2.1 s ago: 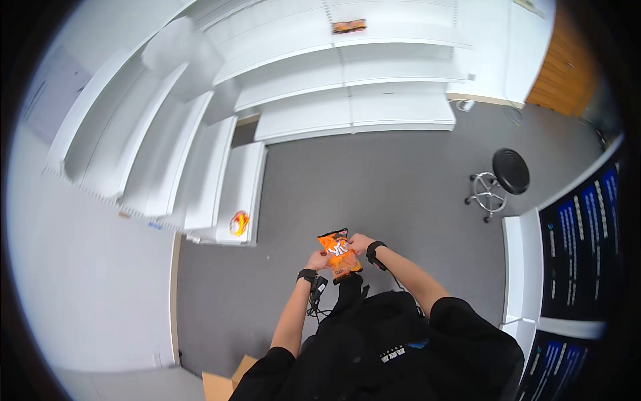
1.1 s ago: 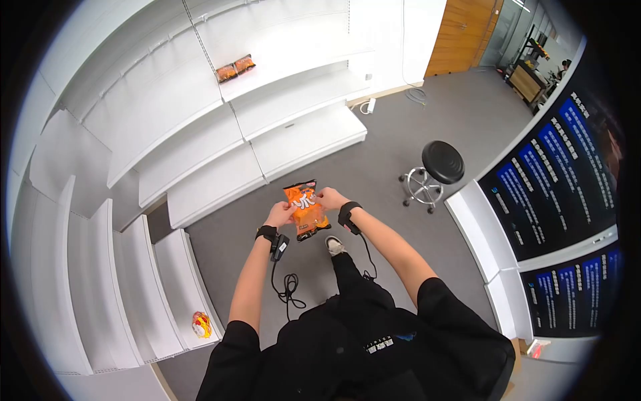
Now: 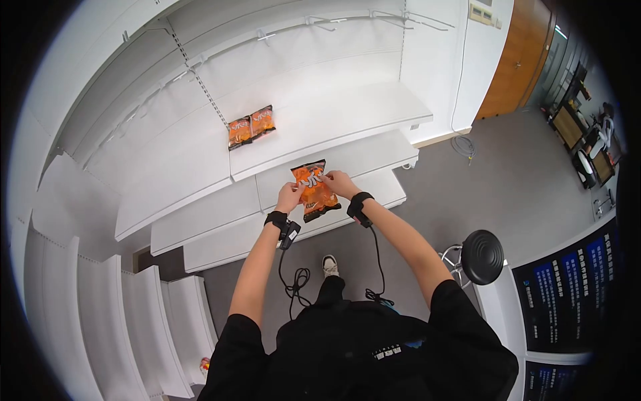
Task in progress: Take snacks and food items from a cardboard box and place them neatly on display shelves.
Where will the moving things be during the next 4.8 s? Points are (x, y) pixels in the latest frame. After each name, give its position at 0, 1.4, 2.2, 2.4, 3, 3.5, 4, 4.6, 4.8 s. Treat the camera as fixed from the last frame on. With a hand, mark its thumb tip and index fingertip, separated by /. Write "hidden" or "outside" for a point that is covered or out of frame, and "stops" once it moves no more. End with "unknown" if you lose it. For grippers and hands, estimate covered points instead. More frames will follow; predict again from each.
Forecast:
orange snack bag: (316, 189) (287, 116) (296, 115) (296, 115) (296, 115) (296, 115) hidden hidden hidden
left hand: (303, 184)/(299, 187) (274, 108)/(269, 111) (233, 136)/(230, 138) (223, 172)/(221, 175) (235, 323)/(236, 324) outside outside outside outside
right hand: (321, 177)/(327, 180) (286, 102)/(294, 104) (237, 128)/(239, 130) (221, 165)/(223, 169) (230, 286)/(233, 285) (274, 393)/(275, 391) outside outside outside

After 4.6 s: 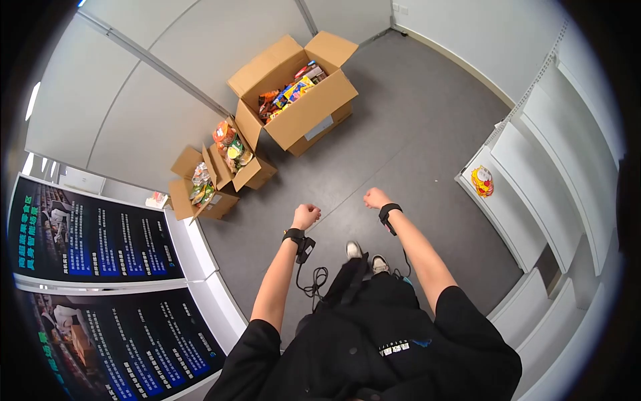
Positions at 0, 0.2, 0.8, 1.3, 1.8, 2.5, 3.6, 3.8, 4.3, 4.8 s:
orange and white candy display box: hidden hidden hidden (321, 82) (321, 82) (317, 81) (331, 101) (330, 97) (318, 86) (299, 63)
left hand: (317, 209)/(319, 211) (315, 187)/(317, 190) (290, 128)/(292, 130) (273, 109)/(275, 112) (278, 84)/(279, 87) (292, 79)/(291, 83) (312, 90)/(308, 98) (311, 88)/(305, 96) (302, 80)/(295, 84) (278, 56)/(276, 63)
right hand: (366, 198)/(367, 201) (358, 185)/(359, 188) (335, 121)/(337, 124) (306, 94)/(310, 97) (307, 70)/(309, 73) (308, 67)/(311, 71) (331, 86)/(334, 88) (331, 83)/(334, 84) (321, 70)/(323, 72) (303, 39)/(301, 40)

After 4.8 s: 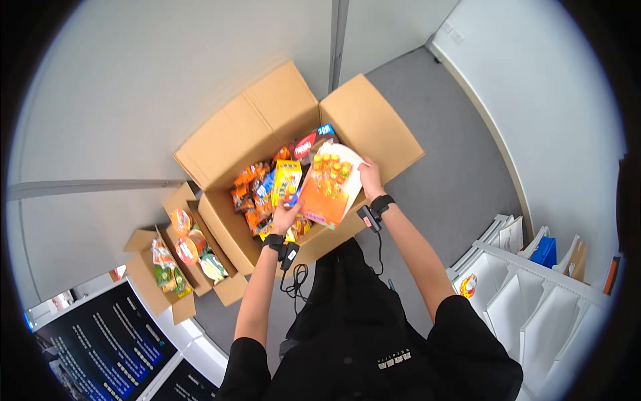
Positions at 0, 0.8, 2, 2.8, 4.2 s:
orange and white candy display box: (329, 184) (323, 192) (452, 301) (462, 383) (571, 366)
left hand: (302, 201)/(292, 201) (310, 224)/(303, 207) (434, 315)/(439, 294) (454, 380)/(456, 376) (569, 366)/(569, 362)
right hand: (361, 166)/(355, 163) (340, 181)/(350, 164) (447, 332)/(449, 327) (448, 400)/(448, 396) (564, 375)/(564, 373)

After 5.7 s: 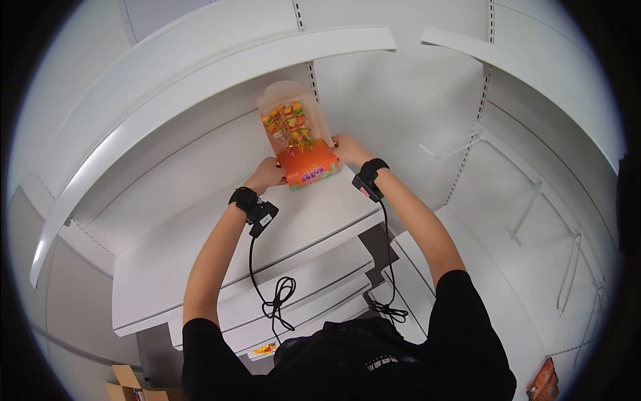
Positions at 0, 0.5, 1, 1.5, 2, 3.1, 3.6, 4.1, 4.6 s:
left hand: (289, 169)/(291, 167) (283, 169)/(280, 171) (282, 189)/(277, 179) (255, 353)/(251, 337) outside unknown
right hand: (332, 148)/(331, 146) (325, 151)/(326, 146) (327, 170)/(331, 162) (298, 310)/(286, 295) outside unknown

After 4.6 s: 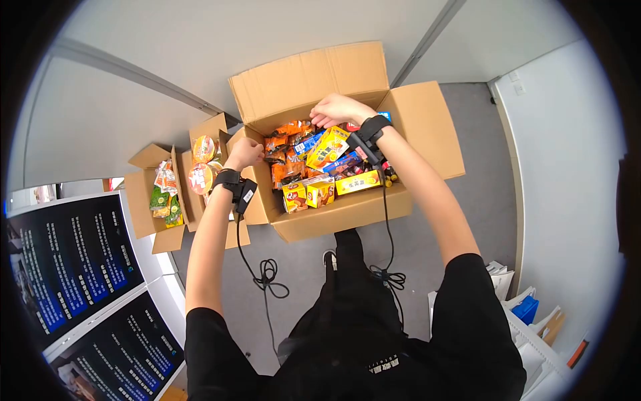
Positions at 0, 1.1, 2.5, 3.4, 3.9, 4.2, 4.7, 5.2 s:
orange snack bag: (283, 168) (277, 166) (278, 272) (449, 286) (475, 323) (454, 353) (412, 398) outside
left hand: (259, 146)/(261, 153) (272, 132)/(272, 136) (273, 325)/(268, 318) (469, 311)/(464, 309) (492, 335)/(488, 332) (472, 369)/(468, 366) outside outside
right hand: (314, 110)/(313, 117) (298, 147)/(299, 152) (282, 300)/(281, 294) (477, 315)/(472, 310) (490, 348)/(485, 344) (463, 374)/(458, 372) outside outside

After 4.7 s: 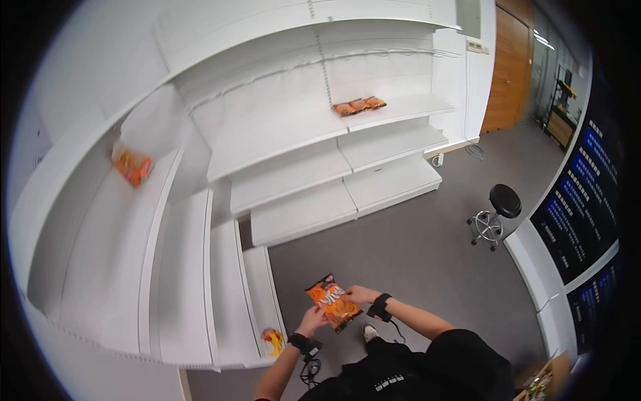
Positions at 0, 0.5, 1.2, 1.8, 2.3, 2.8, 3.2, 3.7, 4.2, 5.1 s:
orange snack bag: (334, 302) (374, 230) (382, 154) (387, 118) (386, 95) (385, 98) (390, 100) (390, 100) (390, 100) hidden
left hand: (324, 306)/(328, 307) (370, 220)/(372, 226) (374, 144)/(375, 148) (383, 107)/(384, 111) (385, 88)/(384, 91) (382, 94)/(380, 97) (378, 99)/(378, 102) (366, 139)/(366, 142) (423, 246)/(421, 247) (496, 340)/(492, 340)
right hand: (342, 298)/(344, 298) (388, 221)/(388, 221) (388, 141)/(390, 145) (394, 107)/(395, 111) (394, 87)/(394, 89) (391, 89)/(392, 91) (378, 92)/(377, 95) (368, 130)/(369, 135) (401, 207)/(402, 212) (452, 350)/(451, 348)

